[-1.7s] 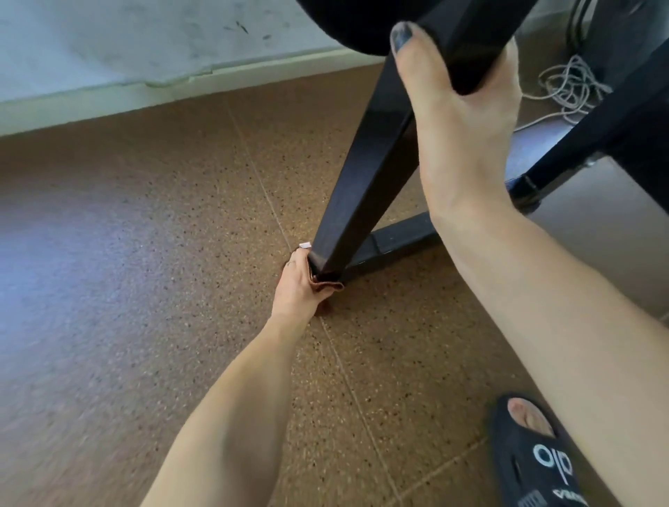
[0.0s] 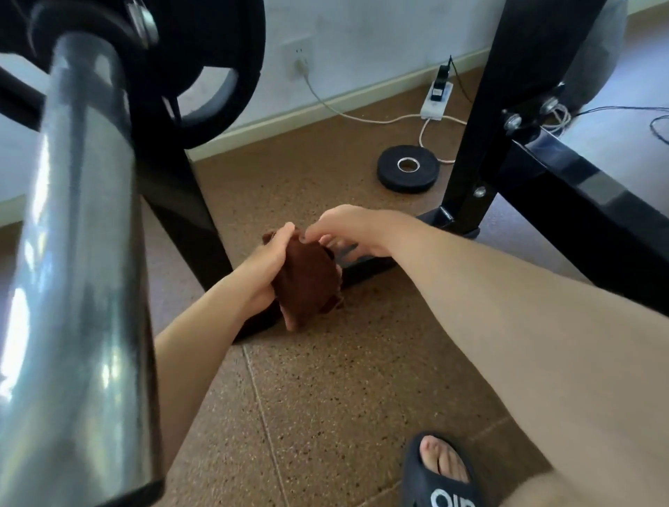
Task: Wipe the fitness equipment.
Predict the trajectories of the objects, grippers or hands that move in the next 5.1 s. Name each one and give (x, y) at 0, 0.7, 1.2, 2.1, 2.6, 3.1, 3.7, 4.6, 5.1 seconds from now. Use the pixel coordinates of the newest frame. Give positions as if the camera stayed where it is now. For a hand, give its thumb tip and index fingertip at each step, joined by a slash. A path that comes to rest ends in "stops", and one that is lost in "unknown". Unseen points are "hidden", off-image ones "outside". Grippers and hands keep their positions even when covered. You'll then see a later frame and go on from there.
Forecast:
brown cleaning cloth: (306, 277) (293, 253) (300, 271) (313, 295) (317, 293) (380, 264) (388, 246) (408, 238) (355, 260)
left hand: (296, 224)/(296, 235) (261, 197)/(261, 209) (295, 227)/(279, 227) (333, 287)/(312, 261) (328, 293)/(317, 262) (394, 260)/(379, 227) (334, 285)/(318, 265) stops
right hand: (302, 242)/(304, 242) (284, 230)/(272, 230) (295, 263)/(281, 259) (353, 273)/(345, 246) (386, 270)/(361, 236) (403, 257)/(393, 213) (344, 256)/(341, 240) (379, 231)/(381, 236) (361, 269)/(342, 242)

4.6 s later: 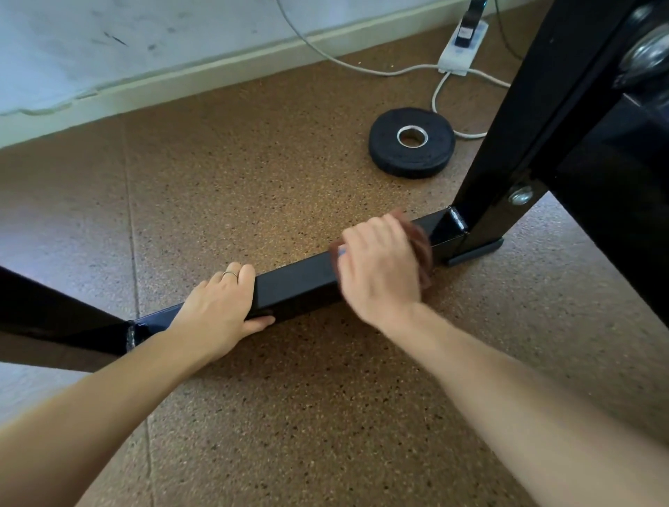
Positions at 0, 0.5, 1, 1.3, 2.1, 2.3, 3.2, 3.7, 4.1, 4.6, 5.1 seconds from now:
brown cleaning cloth: (392, 256) (311, 280) (409, 243) (294, 284) (277, 289) (215, 315) (373, 261) (412, 245) (381, 235) outside hidden
left hand: (278, 316)/(251, 287) (277, 318)/(253, 288) (277, 319)/(252, 286) (255, 329)/(228, 265) (104, 370)/(51, 416) (108, 358)/(59, 385) (311, 315)/(283, 298) (440, 235)/(404, 202) (481, 129)/(409, 54) outside outside
right hand: (346, 243)/(353, 248) (320, 293)/(295, 252) (396, 268)/(379, 221) (268, 311)/(244, 267) (261, 313)/(239, 273) (178, 321)/(179, 307) (382, 281)/(338, 232) (413, 238)/(400, 224) (396, 184)/(391, 172) outside unknown

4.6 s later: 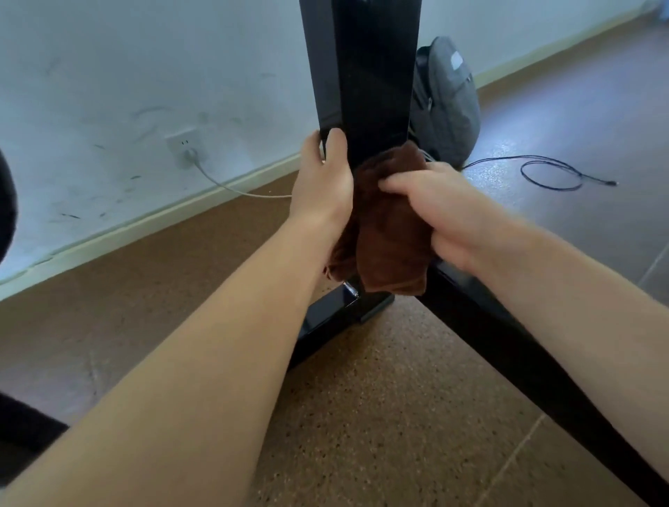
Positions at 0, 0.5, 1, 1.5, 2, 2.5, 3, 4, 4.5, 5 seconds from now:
brown cleaning cloth: (385, 222) (387, 139) (403, 134) (408, 158) (404, 169) (403, 206) (410, 141) (403, 32) outside outside
left hand: (333, 132)/(327, 132) (332, 128)/(337, 140) (316, 128)/(337, 141) (314, 137)/(341, 140) (310, 136)/(341, 136) (319, 140)/(346, 141) (316, 134)/(348, 144) (323, 138)/(342, 153) (313, 151)/(328, 158) (307, 111)/(330, 121)
right hand: (376, 185)/(371, 179) (335, 166)/(374, 104) (365, 129)/(412, 93) (394, 131)/(402, 126) (382, 131)/(406, 139) (338, 239)/(376, 197) (346, 105)/(356, 115) (313, 55)/(371, 1) outside outside

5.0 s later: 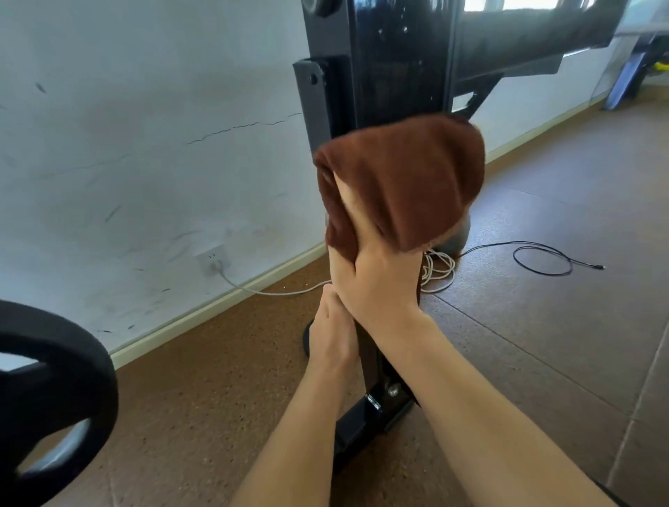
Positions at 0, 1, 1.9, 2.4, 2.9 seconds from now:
brown cleaning cloth: (399, 183) (411, 36) (407, 28) outside outside
left hand: (339, 283)/(358, 288) (259, 93)/(332, 105) (292, 71)/(368, 89) (350, 36)/(351, 87) (314, 61)/(335, 85)
right hand: (332, 224)/(343, 173) (321, 77)/(317, 123) (305, 68)/(316, 103) (316, 22)/(336, 94) outside/(331, 47)

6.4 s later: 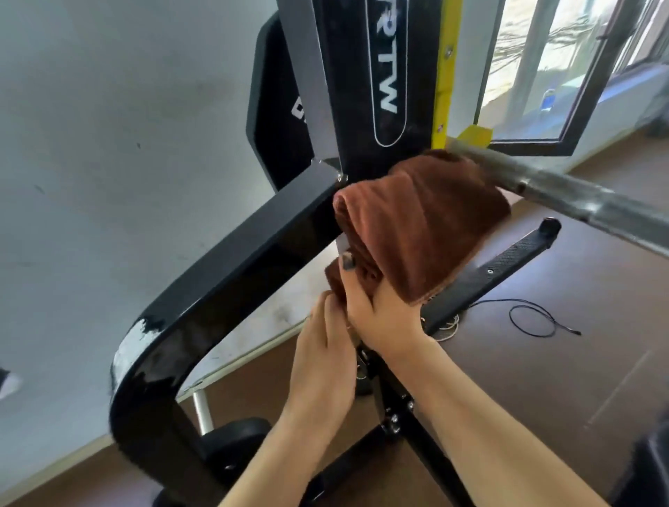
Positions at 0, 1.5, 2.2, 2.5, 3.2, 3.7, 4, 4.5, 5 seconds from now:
brown cleaning cloth: (416, 225) outside outside (426, 124) (343, 189) outside hidden hidden hidden
left hand: (336, 283)/(365, 297) (268, 179)/(275, 216) (274, 181)/(276, 216) (273, 184)/(276, 219) (300, 242)/(284, 225) outside unknown
right hand: (327, 267)/(331, 262) outside outside (410, 47)/(420, 120) (335, 115)/(351, 153) outside unknown

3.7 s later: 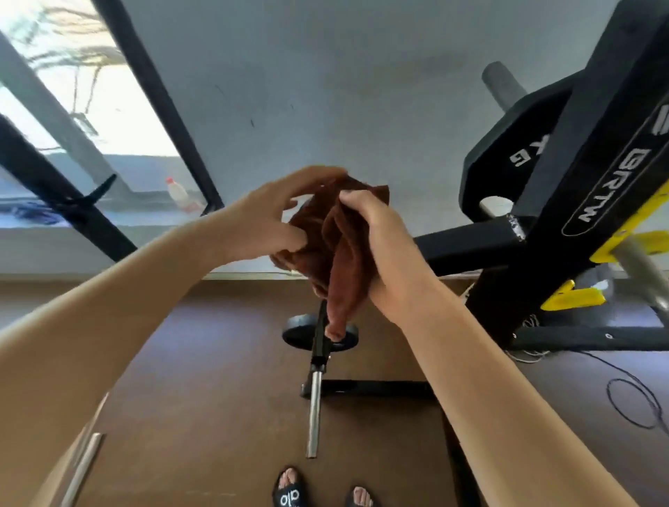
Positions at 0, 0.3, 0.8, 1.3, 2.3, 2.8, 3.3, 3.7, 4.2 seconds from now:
brown cleaning cloth: (334, 246) (201, 297) outside outside outside outside outside outside outside
left hand: (299, 245)/(346, 180) (172, 319)/(183, 266) outside outside outside outside outside outside outside
right hand: (333, 191)/(319, 209) (148, 273)/(167, 275) outside outside outside outside outside outside outside

